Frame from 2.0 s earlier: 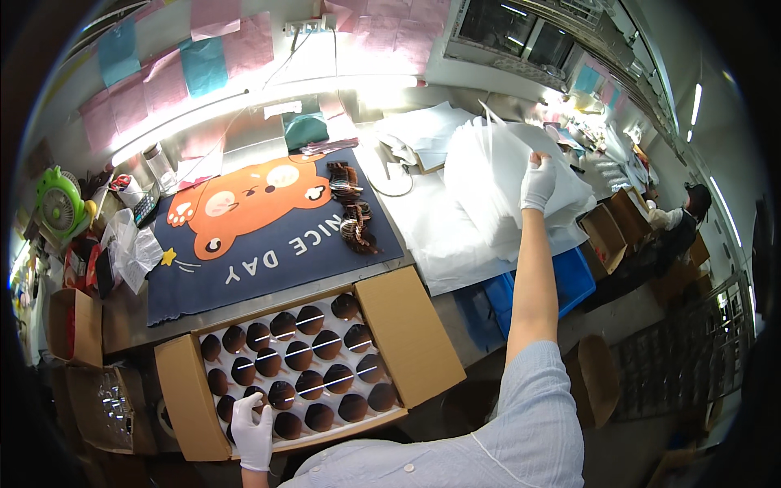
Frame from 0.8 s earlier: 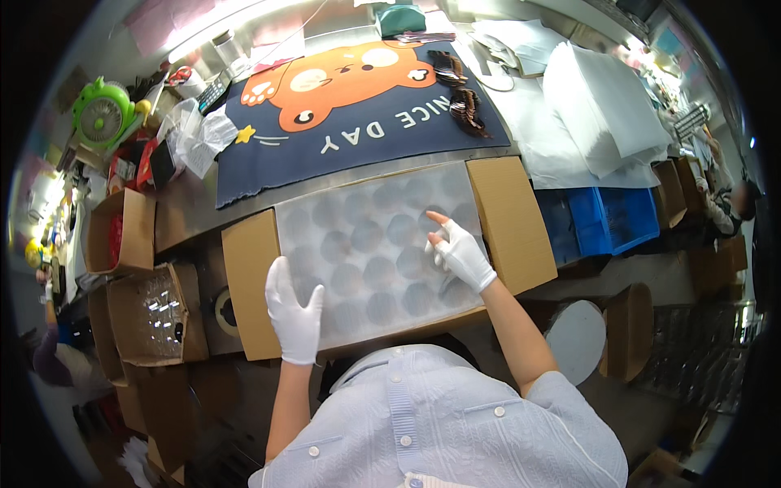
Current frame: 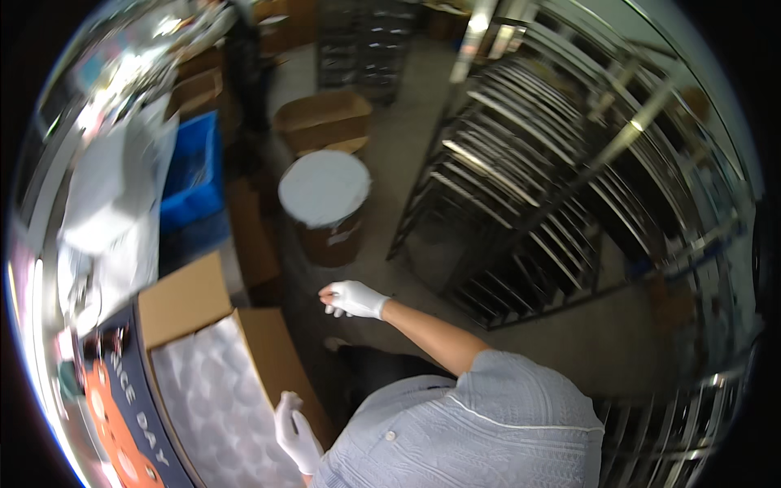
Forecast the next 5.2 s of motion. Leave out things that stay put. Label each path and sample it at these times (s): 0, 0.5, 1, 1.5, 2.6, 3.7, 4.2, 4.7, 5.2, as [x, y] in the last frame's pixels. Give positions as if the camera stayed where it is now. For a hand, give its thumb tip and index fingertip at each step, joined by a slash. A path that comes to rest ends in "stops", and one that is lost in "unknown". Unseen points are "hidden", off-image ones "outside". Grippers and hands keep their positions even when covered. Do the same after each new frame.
metal lens rack: hidden [639, 188] [634, 229] [396, 295] [180, 217] [138, 465] stops
long metal retaining pin: hidden hidden hidden hidden hidden [134, 393] [147, 336] [125, 337] [130, 336]
left hand: [293, 411]/[286, 394] [380, 364]/[380, 358] [405, 361]/[402, 353] [290, 432]/[279, 418] [235, 471]/[229, 463] outside stops
right hand: [322, 299]/[321, 300] [658, 154]/[669, 168] [642, 265]/[653, 259] [414, 286]/[421, 282] [220, 198]/[215, 189] [113, 377]/[119, 380] [100, 347]/[103, 348] [80, 327]/[84, 332] [80, 323]/[82, 333]

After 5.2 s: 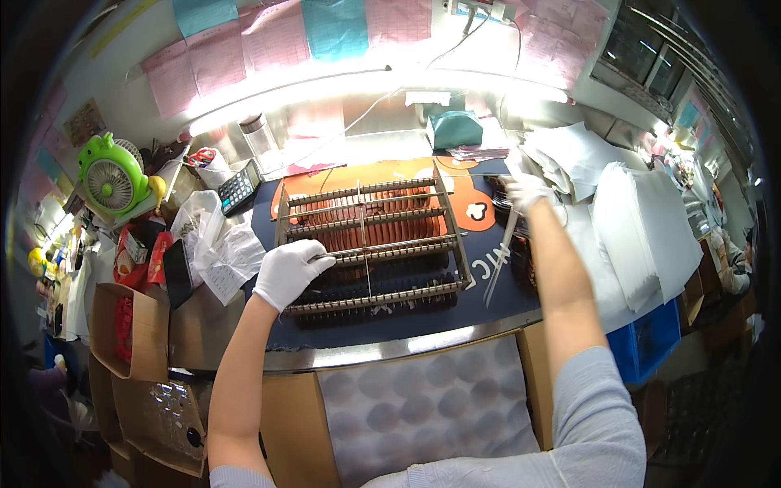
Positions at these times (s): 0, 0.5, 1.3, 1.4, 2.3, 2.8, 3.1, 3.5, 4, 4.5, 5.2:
metal lens rack: [369, 244] [369, 249] [391, 301] [407, 308] outside hidden hidden hidden hidden hidden hidden
stack of brown sunglass lenses: hidden hidden [417, 313] [417, 313] [417, 313] [417, 313] [417, 313] [417, 313] [417, 313] [417, 313] [357, 320]
left hand: [332, 262]/[319, 259] [339, 252]/[314, 256] [346, 335]/[319, 333] [356, 348]/[331, 339] outside outside outside outside outside [399, 453]/[394, 432] [365, 329]/[342, 294]
right hand: [515, 170]/[506, 172] [628, 300]/[631, 298] [622, 335]/[620, 287] [616, 348]/[644, 261] outside unknown

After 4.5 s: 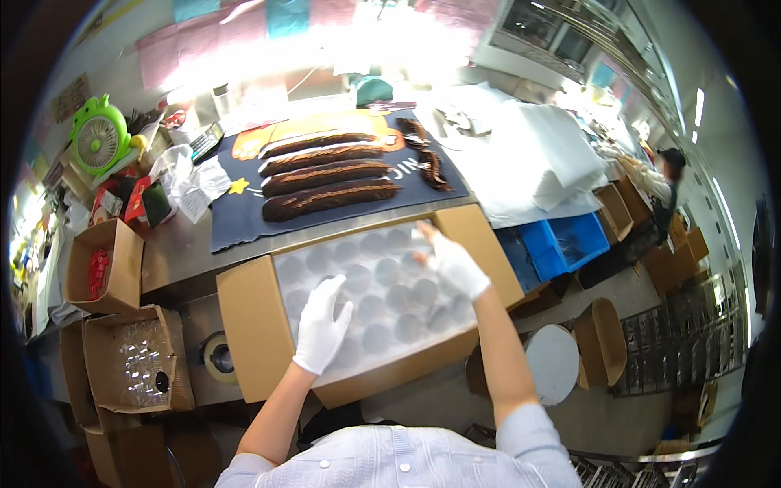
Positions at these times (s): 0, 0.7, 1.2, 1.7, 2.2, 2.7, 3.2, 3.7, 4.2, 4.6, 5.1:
stack of brown sunglass lenses: [330, 200] [301, 208] [309, 229] [313, 294] [309, 330] [328, 307] [354, 280] [349, 287] [336, 310] [323, 350] [322, 340]
left hand: [350, 307]/[341, 280] [311, 227]/[293, 202] [328, 243]/[275, 243] [326, 285]/[312, 271] [314, 322]/[312, 308] [329, 302]/[315, 285] [357, 265]/[332, 260] [352, 277]/[335, 264] [343, 303]/[337, 291] [315, 339]/[321, 326] [316, 333]/[314, 315]
right hand: [416, 255]/[420, 226] [295, 203]/[303, 196] [323, 208]/[322, 219] [344, 294]/[343, 295] [326, 267]/[334, 268] [427, 250]/[433, 243] [408, 250]/[417, 249] [415, 249]/[425, 249] [360, 320]/[359, 315] [332, 308]/[338, 304] [428, 269]/[439, 268]

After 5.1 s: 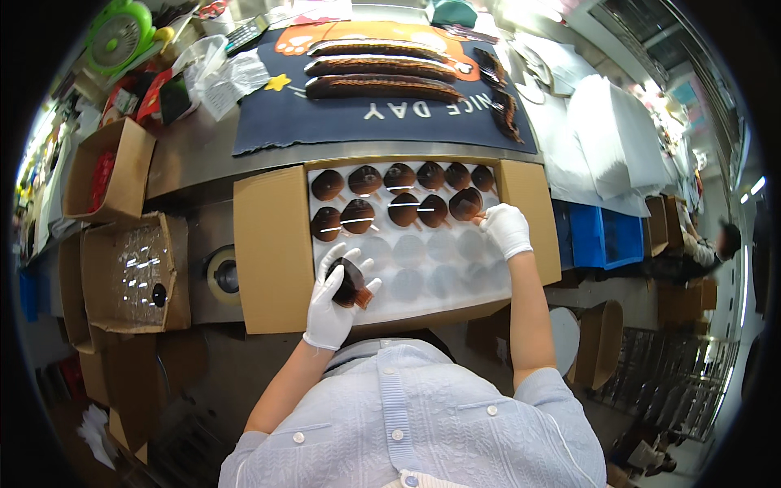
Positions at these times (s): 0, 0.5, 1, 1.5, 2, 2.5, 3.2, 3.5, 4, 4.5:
stack of brown sunglass lenses: [348, 283] [354, 268] [279, 261] [342, 262] [350, 268] [358, 275] [416, 285] hidden hidden hidden
left hand: [339, 269]/[340, 245] [362, 260]/[357, 244] [256, 245]/[266, 233] [362, 270]/[352, 238] [376, 269]/[375, 247] [367, 260]/[370, 261] [289, 247]/[282, 219] [370, 306]/[375, 278] [377, 306]/[380, 279] [411, 306]/[416, 293]
right hand: [474, 219]/[484, 220] [377, 289]/[379, 285] [374, 268]/[382, 265] [502, 256]/[513, 257] [452, 260]/[460, 258] [378, 299]/[376, 297] [435, 300]/[445, 303] [503, 288]/[509, 286] [478, 276]/[483, 273] [441, 298]/[451, 295]

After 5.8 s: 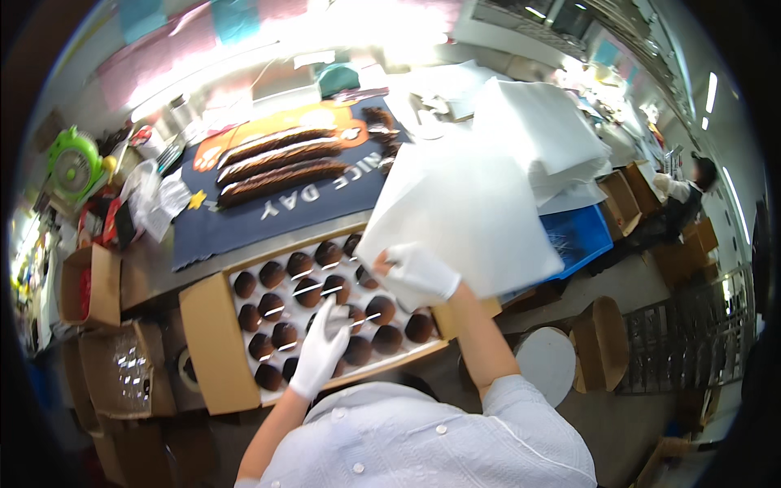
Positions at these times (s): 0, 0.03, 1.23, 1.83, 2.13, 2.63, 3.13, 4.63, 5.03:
white foam sheet: [461, 220] [442, 236] [328, 313] stops
stack of brown sunglass lenses: [281, 183] [281, 183] [281, 183] [252, 196] [234, 215] [241, 305] [260, 351] [282, 312] [278, 331]
left hand: [342, 334]/[335, 312] [340, 319]/[331, 294] [299, 330]/[284, 293] [249, 220]/[227, 196] [230, 222]/[206, 212] [243, 298]/[237, 283] [254, 338]/[257, 322] [285, 303]/[280, 285] [285, 323]/[276, 308]
right hand: [387, 263]/[386, 261] [360, 283]/[359, 279] [364, 209]/[365, 219] [256, 186]/[260, 172] [227, 189]/[233, 187] [270, 300]/[274, 301] [266, 300]/[275, 295] [348, 266]/[357, 261] [302, 336]/[304, 333]

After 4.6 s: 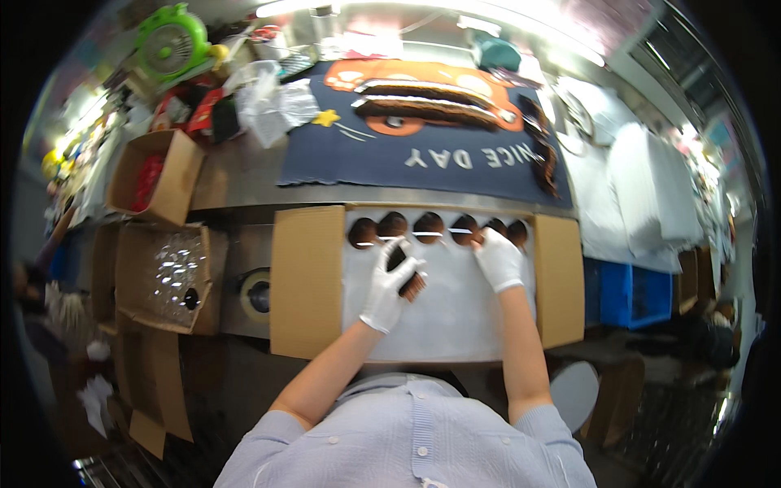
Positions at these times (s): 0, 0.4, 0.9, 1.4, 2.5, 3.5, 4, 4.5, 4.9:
stack of brown sunglass lenses: [404, 270] [393, 287] [359, 326] [363, 314] [319, 291] [378, 324] [395, 335] hidden hidden
left hand: [410, 261]/[405, 240] [406, 282]/[400, 264] [359, 305]/[363, 298] [359, 302]/[362, 278] [295, 270]/[314, 261] [385, 312]/[389, 310] [327, 282]/[318, 260] [392, 345]/[396, 322] [402, 346]/[408, 317]
right hand: [470, 243]/[479, 240] [411, 298]/[411, 295] [392, 283]/[398, 278] [492, 276]/[503, 275] [403, 316]/[413, 316] [391, 348]/[392, 340] [409, 350]/[416, 348] [518, 345]/[527, 347] [476, 343]/[486, 340]

